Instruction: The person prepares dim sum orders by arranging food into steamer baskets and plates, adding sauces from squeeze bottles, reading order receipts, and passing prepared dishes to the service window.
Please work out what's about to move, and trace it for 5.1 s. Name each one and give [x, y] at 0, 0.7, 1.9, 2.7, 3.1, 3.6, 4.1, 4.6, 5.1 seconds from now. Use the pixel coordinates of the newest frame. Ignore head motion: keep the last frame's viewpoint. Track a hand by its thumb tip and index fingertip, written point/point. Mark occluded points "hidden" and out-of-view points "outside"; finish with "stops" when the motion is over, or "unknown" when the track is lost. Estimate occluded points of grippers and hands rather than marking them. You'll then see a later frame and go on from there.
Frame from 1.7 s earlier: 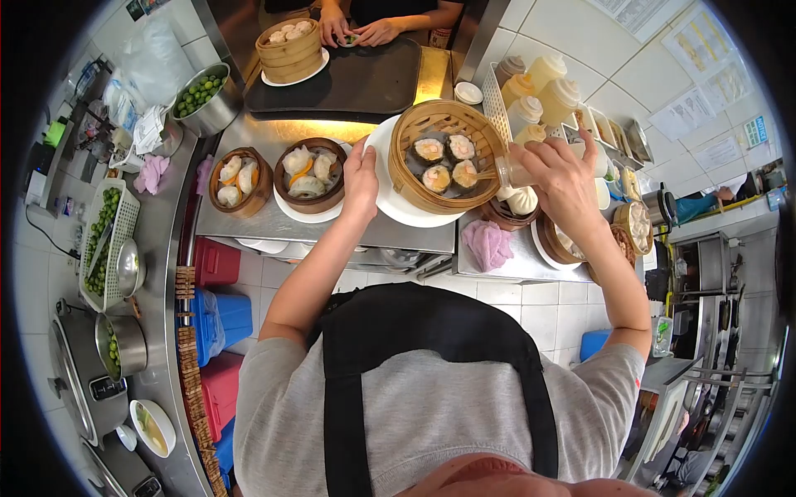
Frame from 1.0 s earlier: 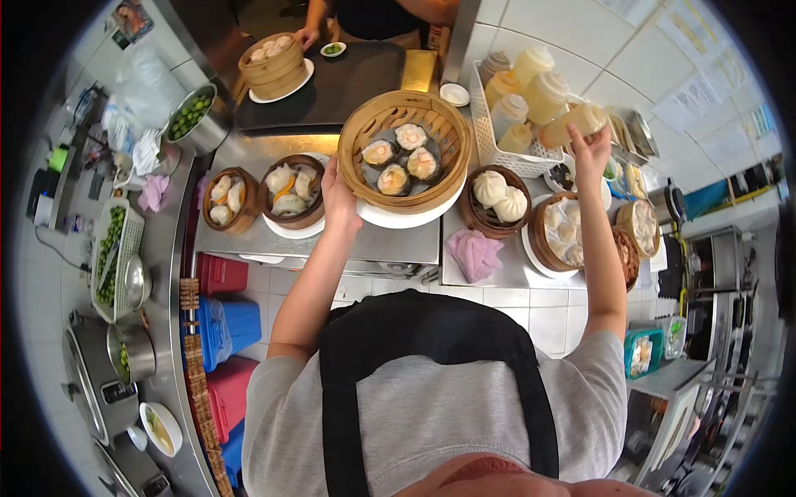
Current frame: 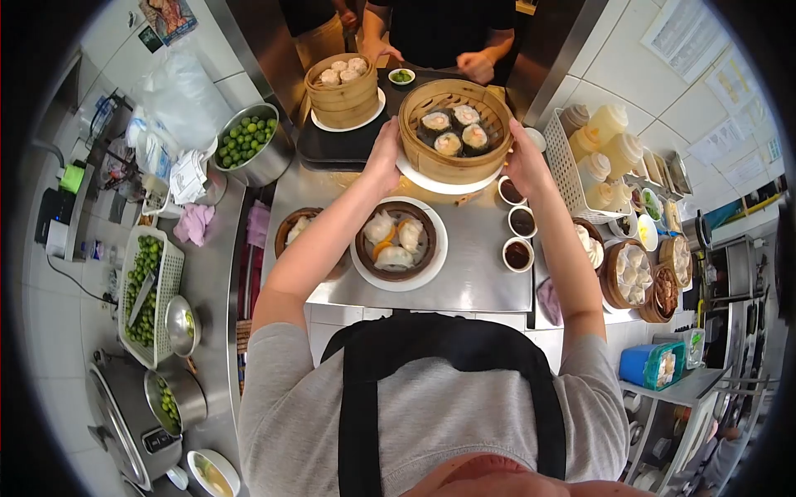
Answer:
light bamboo steamer of seaweed-wrapped siomai: [454, 129] [420, 121] [431, 103] stops
white plate: [449, 152] [424, 135] [439, 124] stops
white plate: hidden hidden hidden hidden hidden [596, 370] [499, 320] [490, 313] [497, 298]
left hand: [392, 117]/[406, 114] [384, 110]/[394, 118] [563, 318]/[558, 310] [542, 322]/[535, 312] [547, 318]/[541, 307] [563, 337]/[565, 333] [468, 304]/[470, 289] [455, 298]/[458, 282] [464, 283]/[464, 271]
right hand: [514, 120]/[498, 117] [453, 115]/[451, 116] [601, 269]/[602, 267] [593, 261]/[594, 258] [599, 270]/[602, 268] [610, 388]/[618, 377] [606, 283]/[606, 277] [560, 307]/[568, 299] [567, 281]/[577, 270]

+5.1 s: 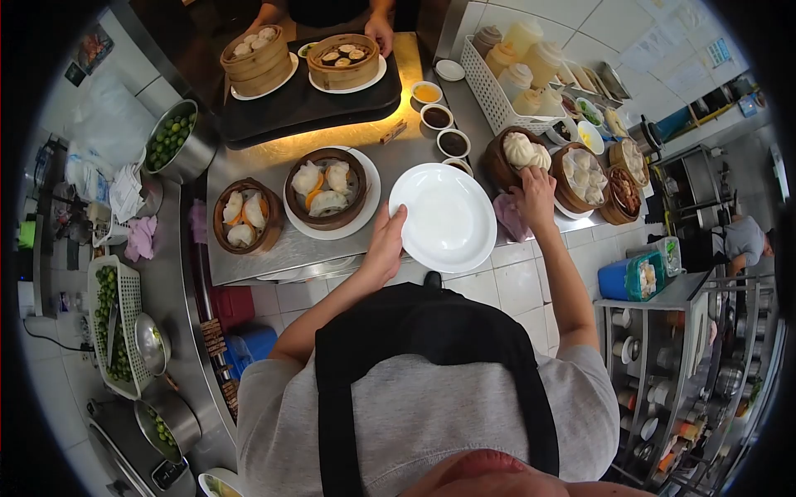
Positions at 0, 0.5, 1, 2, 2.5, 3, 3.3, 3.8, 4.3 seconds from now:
white plate: [443, 217] [441, 165] [304, 103] [298, 103] stops
dark bamboo steamer with two white buns: [517, 159] [445, 136] [298, 89] stops
short order receipt: hidden hidden hidden hidden hidden hidden [173, 222] [215, 240] [240, 240]
left hand: [402, 208]/[402, 199] [378, 140]/[395, 133] [254, 106]/[265, 99] [253, 110]/[260, 115] [111, 230]/[116, 209] unknown
right hand: [514, 189]/[521, 175] [468, 199]/[457, 168] [461, 157]/[466, 121] [227, 79]/[208, 63] unknown

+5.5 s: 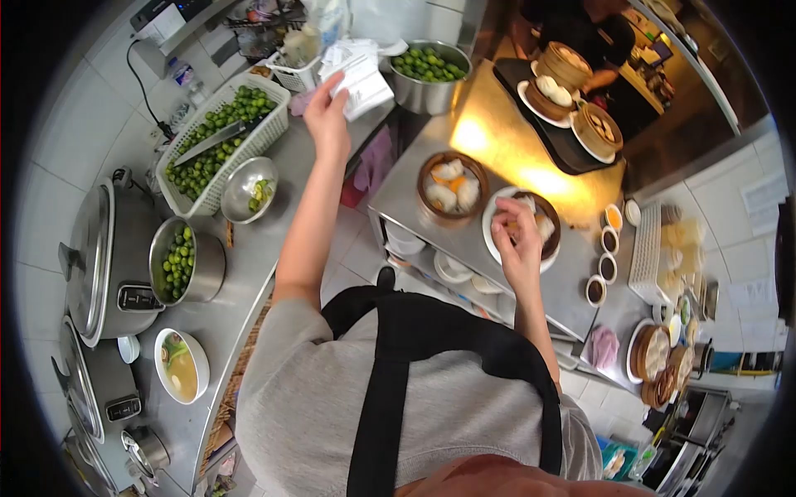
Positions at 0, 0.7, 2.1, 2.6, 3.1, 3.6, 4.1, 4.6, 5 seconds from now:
pink cloth: [603, 347] [603, 347] [620, 308] [602, 374] [608, 351] stops
short order receipt: [361, 86] [353, 26] [353, 59] stops
small orange cutter: [576, 205] [576, 205] [583, 221] [624, 336] [624, 319] stops
left hand: [351, 91]/[343, 74] [357, 25]/[324, 6] [580, 225]/[580, 219] [618, 341]/[627, 335] [596, 320]/[609, 308] [484, 206]/[476, 180] [520, 189]/[521, 187] [546, 197]/[544, 190] [550, 212]/[556, 208]
right hand: [497, 226]/[500, 205] [533, 248]/[539, 237] [614, 320]/[618, 308] [612, 380]/[619, 370] [619, 354]/[635, 341] [573, 230]/[574, 221] [573, 194]/[570, 192] [556, 253]/[553, 256] [560, 250]/[558, 252]

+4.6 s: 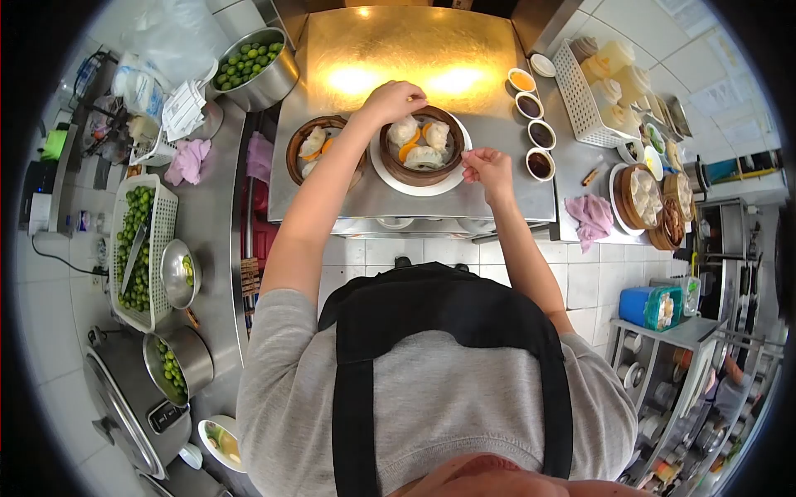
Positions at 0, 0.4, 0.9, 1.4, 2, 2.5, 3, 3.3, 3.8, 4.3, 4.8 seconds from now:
translucent sauce squeeze bottle: [629, 123] [629, 123] [629, 123] [629, 123] [629, 123] [629, 123] [629, 123] [631, 123] [641, 98] [537, 122] [510, 99]
dark bamboo steamer of dumplings with carrot slices: [420, 145] [423, 144] [428, 146] [434, 148] [447, 134] stops
left hand: [423, 104]/[419, 98] [438, 115]/[443, 107] [433, 115]/[434, 105] [433, 116]/[431, 108] [425, 107]/[418, 101] [424, 95]/[414, 93] [265, 183]/[258, 172] [262, 223]/[272, 222] [250, 264]/[254, 251] [269, 247]/[272, 238] [258, 266]/[260, 256]
right hand: [467, 152]/[466, 156] [470, 146]/[470, 149] [471, 171]/[472, 173] [474, 168]/[474, 171] [436, 211]/[440, 212] [569, 310]/[572, 309] [542, 282]/[534, 268] [623, 132]/[642, 130] [630, 92]/[647, 84] [518, 132]/[506, 112] [492, 111]/[483, 98]

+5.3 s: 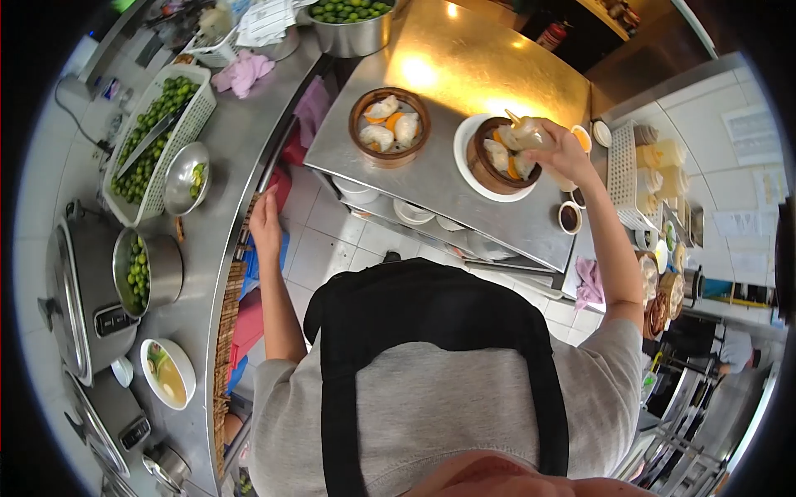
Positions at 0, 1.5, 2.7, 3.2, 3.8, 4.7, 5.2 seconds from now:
translucent sauce squeeze bottle: [542, 147] [666, 225] [655, 213] [655, 213] [655, 213] hidden hidden
dark bamboo steamer of dumplings with carrot slices: [504, 157] [504, 157] [504, 172] [476, 156] [444, 126] [428, 116] [428, 116]
brown bamboo steamer of dumplings with carrot slices: [389, 125] [440, 114] [519, 142] [488, 122] [451, 92] stops
white plate: [495, 159] [495, 159] [496, 163] [469, 147] [439, 122] [449, 131] [449, 131]
left hand: [269, 195]/[274, 187] [408, 94]/[407, 83] [477, 135]/[471, 126] [448, 130]/[440, 116] [404, 96]/[396, 87] [375, 99]/[380, 84] [371, 95]/[378, 82]
right hand: [526, 157]/[529, 125] [663, 209]/[674, 203] [547, 179]/[540, 169] [516, 157]/[513, 148] [496, 105]/[500, 96] unknown

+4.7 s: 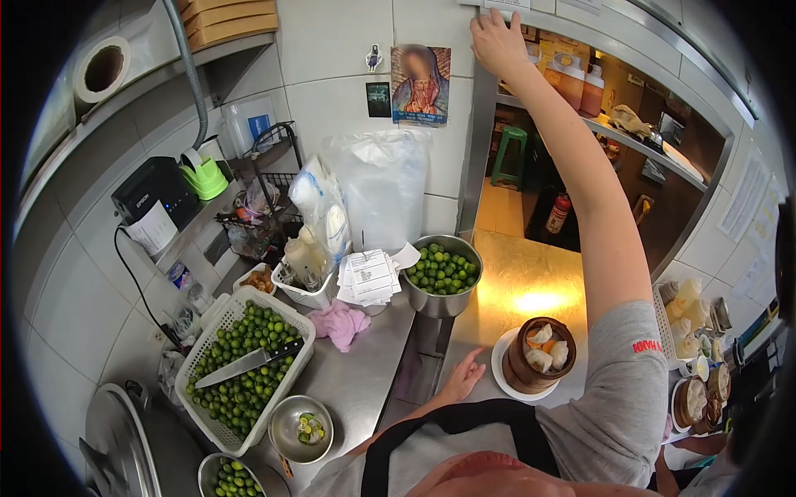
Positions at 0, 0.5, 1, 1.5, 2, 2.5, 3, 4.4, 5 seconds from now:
long order receipt: [505, 6] [500, 6] [467, 144] [418, 306] [485, 370] [490, 375] [487, 366] [366, 240] [375, 275]
left hand: [484, 366]/[483, 349] [483, 365]/[482, 348] [482, 364]/[481, 348] [398, 321]/[412, 301] [474, 369]/[479, 356] [479, 395]/[475, 369] [478, 396]/[469, 363] [364, 221]/[360, 218] [366, 263]/[362, 256]
right hand: [482, 44]/[480, 18] [479, 34]/[481, 19] [473, 22]/[475, 7] [475, 360]/[453, 336] [504, 382]/[499, 377] [509, 384]/[505, 378] [503, 379]/[500, 373] [551, 221]/[546, 191] [525, 28]/[542, 1]

